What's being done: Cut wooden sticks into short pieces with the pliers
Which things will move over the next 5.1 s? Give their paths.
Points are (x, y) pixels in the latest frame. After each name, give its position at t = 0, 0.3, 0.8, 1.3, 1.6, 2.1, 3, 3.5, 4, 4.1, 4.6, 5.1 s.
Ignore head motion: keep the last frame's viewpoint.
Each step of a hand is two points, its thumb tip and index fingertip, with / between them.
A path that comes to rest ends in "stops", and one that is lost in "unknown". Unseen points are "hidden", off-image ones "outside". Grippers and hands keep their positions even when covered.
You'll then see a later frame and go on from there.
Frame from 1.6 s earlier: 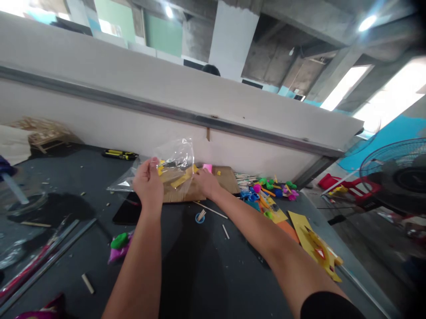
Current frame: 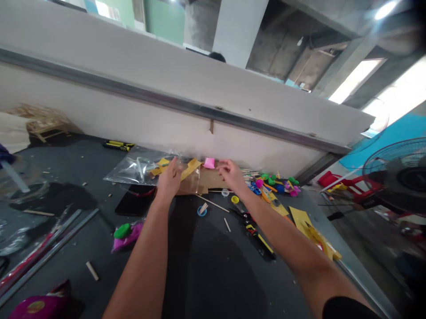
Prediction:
short wooden stick: (228, 225) (228, 225) (228, 225) (228, 225) (228, 225) (228, 225) (228, 225) (230, 233) (222, 246) (221, 244) (219, 241) (222, 241)
left hand: (182, 168)/(178, 159) (185, 166)/(185, 159) (181, 167)/(186, 163) (186, 167)/(189, 166) (198, 178)/(188, 163) (175, 174)/(176, 172) (228, 186)/(236, 177) (216, 239)/(215, 229) (216, 239)/(213, 235) (216, 239)/(213, 236) (211, 234)/(210, 244) (215, 237)/(213, 236)
right hand: (221, 170)/(218, 163) (222, 202)/(213, 198) (213, 204)/(203, 196) (219, 203)/(219, 202) (219, 202)/(219, 203) (188, 167)/(187, 165) (229, 228)/(229, 230) (225, 230)/(225, 234) (219, 241)/(216, 240) (220, 238)/(218, 239) (216, 235)/(214, 232) (224, 231)/(219, 229)

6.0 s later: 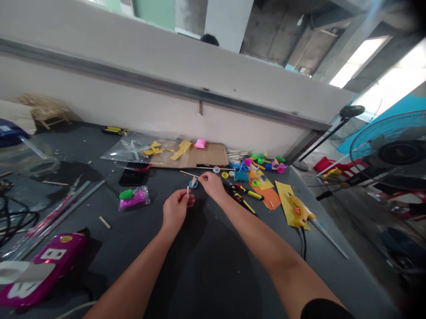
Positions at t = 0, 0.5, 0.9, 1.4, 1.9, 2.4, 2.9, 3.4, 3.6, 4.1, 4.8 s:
short wooden stick: (188, 191) (190, 191) (190, 190) (199, 195) stops
short wooden stick: (194, 180) (195, 181) (200, 180) (201, 193) stops
left hand: (191, 194)/(192, 192) (192, 195)/(193, 193) (193, 192)/(193, 191) (200, 198)/(199, 198) (202, 199)/(200, 199) (201, 200)/(204, 202) (204, 201)/(205, 202) (201, 200)/(201, 201) stops
right hand: (201, 179)/(200, 180) (195, 179)/(197, 180) (201, 176)/(200, 177) (202, 193)/(202, 193) (202, 195)/(201, 194) (205, 190)/(204, 193) (201, 198)/(202, 196) (203, 196)/(202, 194) (205, 193)/(204, 191) (205, 193)/(203, 192) (204, 197)/(201, 195)

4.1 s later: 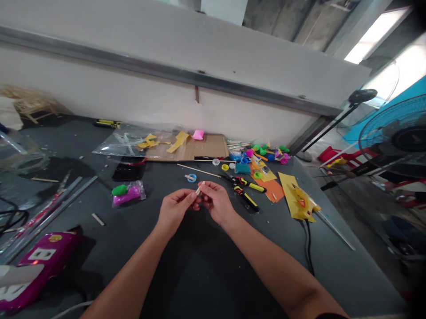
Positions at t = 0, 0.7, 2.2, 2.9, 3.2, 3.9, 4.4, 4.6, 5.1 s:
black, yellow and red pliers: (243, 188) (243, 188) (243, 188) (238, 187) (241, 188) (219, 213) stops
short wooden stick: (198, 191) (197, 191) (192, 191) (189, 187) (194, 191) (194, 193) (193, 195) (192, 194) (193, 191)
short wooden stick: (199, 190) (198, 189) (193, 191) (190, 187) (196, 191) (194, 193) (193, 195) (193, 194) (194, 191)
left hand: (197, 194)/(199, 195) (198, 195)/(197, 196) (191, 192)/(194, 189) (191, 189)/(193, 188) (199, 192)/(195, 192) (197, 195)/(192, 194) (195, 195)/(191, 194) (194, 195)/(192, 194) (192, 192)/(194, 197)
right hand: (201, 186)/(200, 185) (200, 191)/(197, 189) (196, 192)/(198, 192) (239, 197)/(244, 177) (245, 201)/(252, 189) (227, 234)/(223, 214) stops

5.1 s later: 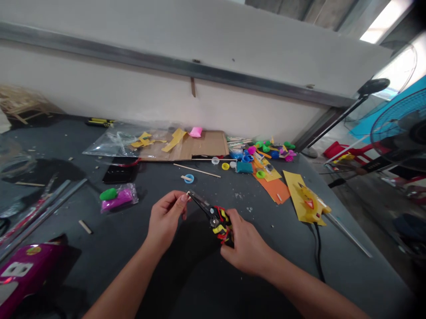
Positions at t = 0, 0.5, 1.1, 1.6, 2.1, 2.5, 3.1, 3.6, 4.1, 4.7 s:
black, yellow and red pliers: (217, 221) (217, 221) (216, 224) (213, 226) (212, 226) (211, 227) (215, 223) (210, 224) stops
left hand: (187, 196)/(189, 201) (186, 195)/(189, 204) (186, 197)/(187, 201) (185, 193)/(186, 205) (185, 194)/(185, 209) (184, 195)/(185, 210) (188, 192)/(189, 206) (185, 194)/(184, 210) stops
right hand: (227, 246)/(223, 222) (227, 244)/(223, 219) (226, 248)/(222, 225) (223, 248)/(220, 223) (222, 251)/(219, 227) (223, 256)/(220, 234) (223, 247)/(221, 229) (218, 247)/(217, 215) (220, 248)/(218, 217) (222, 251)/(223, 227)

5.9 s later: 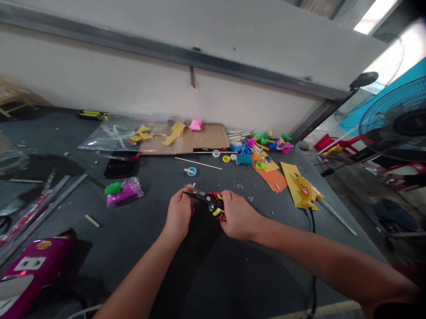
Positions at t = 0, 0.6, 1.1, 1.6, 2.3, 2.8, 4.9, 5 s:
black, yellow and red pliers: (213, 203) (212, 202) (219, 197) (214, 205) (212, 205) (213, 206) (207, 201) (207, 201)
short wooden stick: (193, 187) (192, 186) (191, 193) (188, 183) (186, 182) (189, 184) (180, 180) (180, 180)
left hand: (194, 184)/(193, 196) (194, 183)/(190, 197) (191, 183)/(191, 196) (188, 183)/(190, 196) (187, 183)/(189, 196) (189, 182)/(189, 197) (179, 182)/(184, 192) (179, 182)/(184, 192)

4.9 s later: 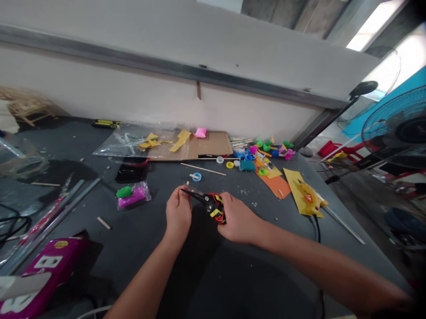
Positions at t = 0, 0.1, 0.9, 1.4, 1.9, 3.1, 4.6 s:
black, yellow and red pliers: (212, 206) (212, 206) (209, 205) (208, 208) (208, 206) (209, 200) (205, 201)
right hand: (221, 223)/(219, 205) (221, 224)/(219, 205) (218, 222)/(216, 202) (216, 227)/(216, 208) (216, 223)/(218, 205) (218, 215)/(218, 197) (215, 216)/(214, 198)

